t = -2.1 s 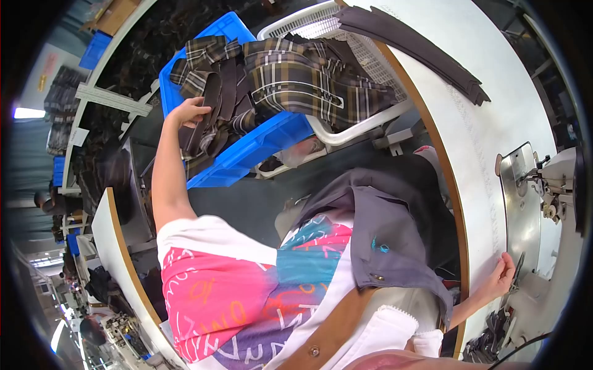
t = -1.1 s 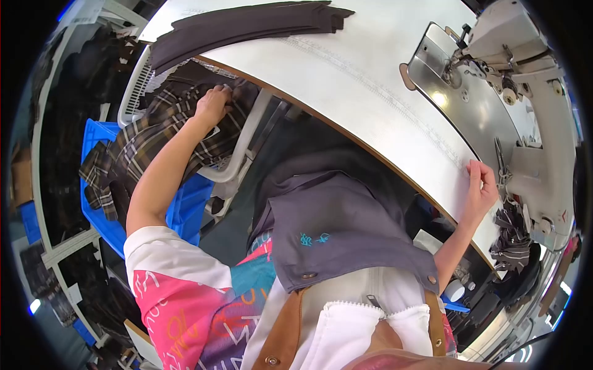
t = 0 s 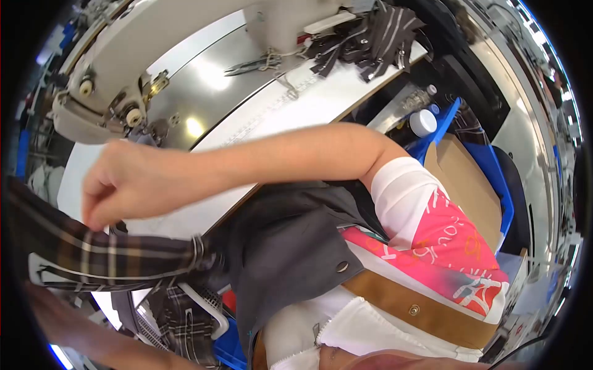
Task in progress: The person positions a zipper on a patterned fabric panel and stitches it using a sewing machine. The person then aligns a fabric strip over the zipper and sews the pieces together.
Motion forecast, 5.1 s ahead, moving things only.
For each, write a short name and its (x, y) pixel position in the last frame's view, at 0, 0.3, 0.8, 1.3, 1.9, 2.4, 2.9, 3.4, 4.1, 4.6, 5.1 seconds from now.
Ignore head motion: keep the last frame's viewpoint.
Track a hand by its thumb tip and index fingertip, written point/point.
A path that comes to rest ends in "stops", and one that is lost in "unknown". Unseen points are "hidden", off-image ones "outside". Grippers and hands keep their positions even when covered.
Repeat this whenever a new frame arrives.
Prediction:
plaid fabric panel: (111, 257) (134, 216) (177, 204) (128, 233) (165, 201) (168, 198) (189, 164) (189, 163) (189, 165) (193, 167) (186, 171)
dark metal-toothed zipper: hidden hidden hidden hidden hidden hidden hidden hidden hidden (339, 54) (209, 169)
right hand: (97, 230)/(97, 228) (153, 227)/(162, 219) (171, 196)/(154, 188) (147, 218)/(132, 226) (187, 193)/(174, 194) (180, 176)/(168, 178) (185, 125)/(175, 124) (176, 131)/(179, 126) (207, 118)/(207, 112) (360, 38)/(340, 30) (215, 135)/(200, 133)

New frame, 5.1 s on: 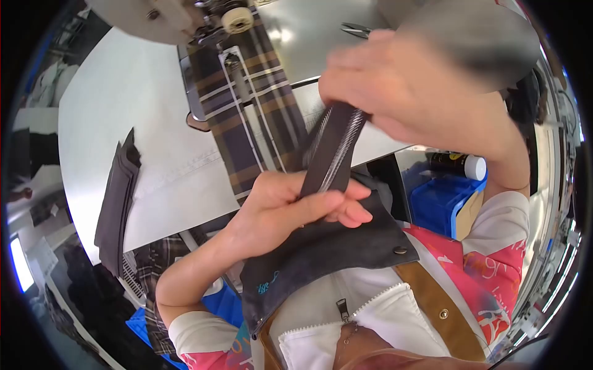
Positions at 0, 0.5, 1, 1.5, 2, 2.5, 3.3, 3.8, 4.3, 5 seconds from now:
plaid fabric panel: (250, 106) (250, 106) (250, 106) (244, 118) (242, 120) (240, 118) (251, 100) (249, 103) (241, 118) (238, 117)
dark metal-toothed zipper: (335, 148) (269, 133) (273, 119) (260, 118) (256, 120) (257, 117) (261, 118) stops
dark fabric strip: (115, 203) (115, 203) (115, 203) (115, 203) (115, 203) (115, 203) (115, 203) (98, 196) (147, 209) (205, 230)
left hand: (337, 198)/(359, 193) (272, 165)/(294, 149) (236, 151)/(250, 145) (215, 83)/(216, 69) (211, 81)/(219, 67) (211, 83)/(219, 67) (182, 143)/(187, 119) (94, 150)/(93, 149) (183, 202)/(177, 186) (182, 243)/(204, 207)
right hand: (356, 106)/(343, 94) (265, 101)/(236, 85) (263, 65)/(247, 58) (258, 69)/(243, 64) (248, 71)/(239, 68) (250, 69)/(239, 64) (249, 72)/(234, 64) (249, 73)/(235, 62) (249, 75)/(238, 63) (248, 76)/(242, 66)

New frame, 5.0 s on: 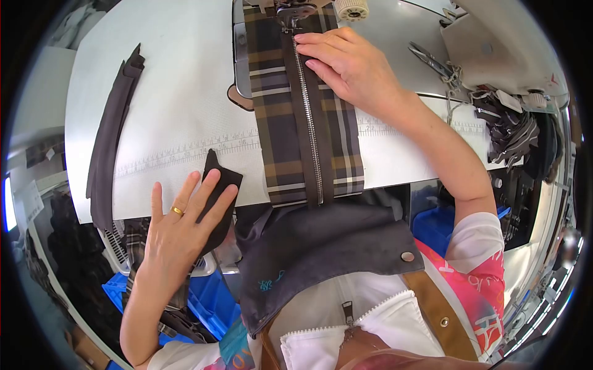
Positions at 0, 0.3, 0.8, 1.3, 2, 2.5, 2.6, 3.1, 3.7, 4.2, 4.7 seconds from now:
plaid fabric panel: (276, 102) (276, 101) (333, 113) (335, 113) (337, 115) (337, 115) (336, 114) (331, 96) (330, 94) (334, 104) (334, 104)
dark fabric strip: (215, 211) (225, 222) (270, 137) (265, 129) (264, 126) (268, 129) (268, 128) (264, 124) (261, 123) (263, 127) (266, 128)
left hand: (192, 222)/(227, 189) (201, 199)/(231, 182) (259, 66)/(287, 42) (268, 70)/(291, 49) (272, 70)/(289, 45) (271, 80)/(294, 48) (272, 80)/(294, 49) (282, 77)/(293, 46) (282, 79)/(293, 47) (278, 78)/(292, 45) (272, 78)/(292, 45)
right hand: (309, 65)/(304, 53) (311, 64)/(303, 50) (306, 70)/(306, 53) (307, 70)/(307, 53) (307, 70)/(309, 54) (307, 71)/(303, 45) (308, 72)/(303, 46) (496, 45)/(510, 28) unknown

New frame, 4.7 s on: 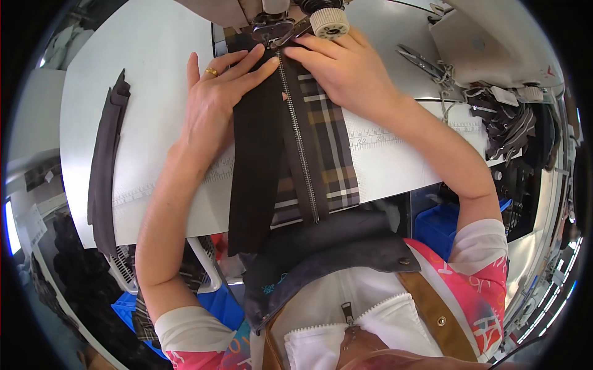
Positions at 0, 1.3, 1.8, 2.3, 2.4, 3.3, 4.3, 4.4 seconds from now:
plaid fabric panel: (322, 120) (322, 127) (329, 144) (334, 147) (335, 150) (335, 159) (324, 127) (327, 130)
dark metal-toothed zipper: (297, 135) (301, 144) (318, 160) (322, 165) (322, 165) (315, 173) (300, 146) (300, 146)
dark fabric strip: (257, 148) (263, 156) (266, 172) (279, 172) (280, 172) (280, 180) (278, 160) (278, 159)
left hand: (258, 97)/(274, 62) (274, 217)/(279, 193) (265, 218)/(276, 199) (296, 222)/(300, 206) (297, 221)/(301, 207) (291, 228)/(299, 206) (266, 225)/(297, 206) (264, 227)/(294, 209)
right hand: (312, 73)/(289, 49) (341, 216)/(321, 210) (328, 218)/(315, 210) (332, 227)/(314, 219) (331, 226)/(314, 218) (340, 237)/(328, 233) (326, 210)/(307, 192) (330, 219)/(311, 204)

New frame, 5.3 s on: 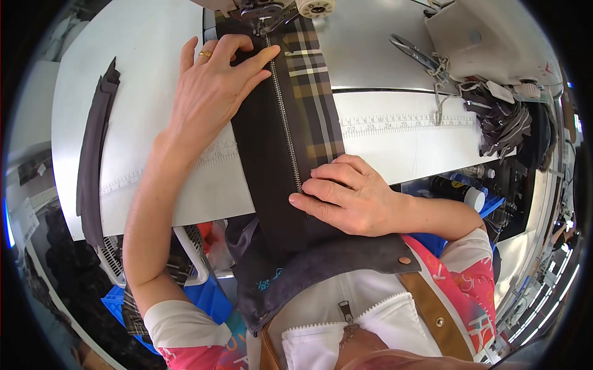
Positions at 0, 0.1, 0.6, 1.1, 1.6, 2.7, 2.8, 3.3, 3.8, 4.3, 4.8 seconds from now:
plaid fabric panel: (313, 111) (314, 109) (312, 109) (310, 102) (301, 89) (279, 113) (279, 112) (281, 112) (277, 101) (272, 85) (272, 86)
dark metal-toothed zipper: (286, 125) (286, 123) (285, 125) (280, 114) (274, 89) (268, 54) (268, 53) (270, 53) (268, 44) (266, 36) (268, 36)
dark fabric strip: (264, 139) (264, 137) (264, 136) (261, 130) (256, 107) (242, 49) (242, 46) (243, 45) (238, 35) (235, 25) (238, 24)
left hand: (262, 74)/(273, 51) (261, 73)/(273, 50) (262, 91)/(258, 59) (260, 90)/(260, 51) (264, 86)/(258, 52) (251, 79)/(255, 61) (248, 76)/(252, 60) (250, 86)/(262, 65) (246, 71)/(258, 52) (248, 53)/(255, 40) (250, 50)/(258, 39)
right hand: (319, 211)/(300, 197) (319, 210)/(299, 196) (316, 209)/(296, 194) (307, 209)/(292, 176) (296, 165)/(281, 139) (297, 99)/(271, 85) (296, 97)/(272, 82) (301, 99)/(272, 87) (294, 83)/(271, 74) (306, 55)/(296, 42) (281, 24)/(284, 37)

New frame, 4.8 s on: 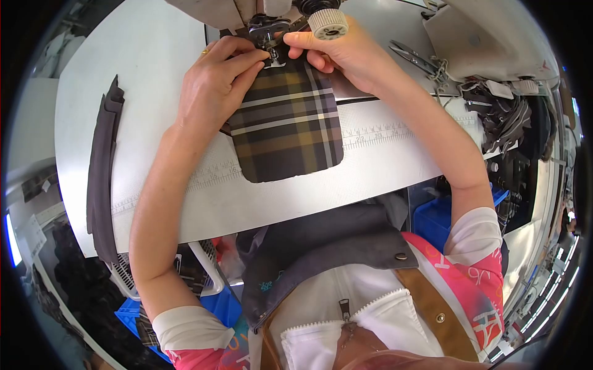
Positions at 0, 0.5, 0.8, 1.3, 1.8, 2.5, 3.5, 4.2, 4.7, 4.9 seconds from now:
plaid fabric panel: (281, 100) (280, 100) (278, 101) (280, 104) (272, 99) (251, 78) (279, 95) (278, 99) stops
dark fabric strip: (243, 39) (240, 38) (239, 41) (240, 41) (242, 52) (239, 49) (244, 47) (244, 40) stops
left hand: (257, 65)/(264, 54) (257, 68)/(263, 59) (250, 71)/(257, 57) (255, 69)/(255, 56) (252, 55)/(252, 51) (246, 55)/(249, 52) (249, 52)/(252, 50) (253, 65)/(258, 57) (246, 70)/(259, 59) (243, 70)/(260, 59)
right hand: (286, 39)/(290, 51) (288, 31)/(289, 46) (287, 57)/(281, 51) (269, 65)/(272, 57) (292, 155)/(292, 137) (253, 116)/(250, 109) (267, 166)/(232, 101) (286, 70)/(279, 59) (302, 71)/(277, 64) (303, 72)/(278, 65)

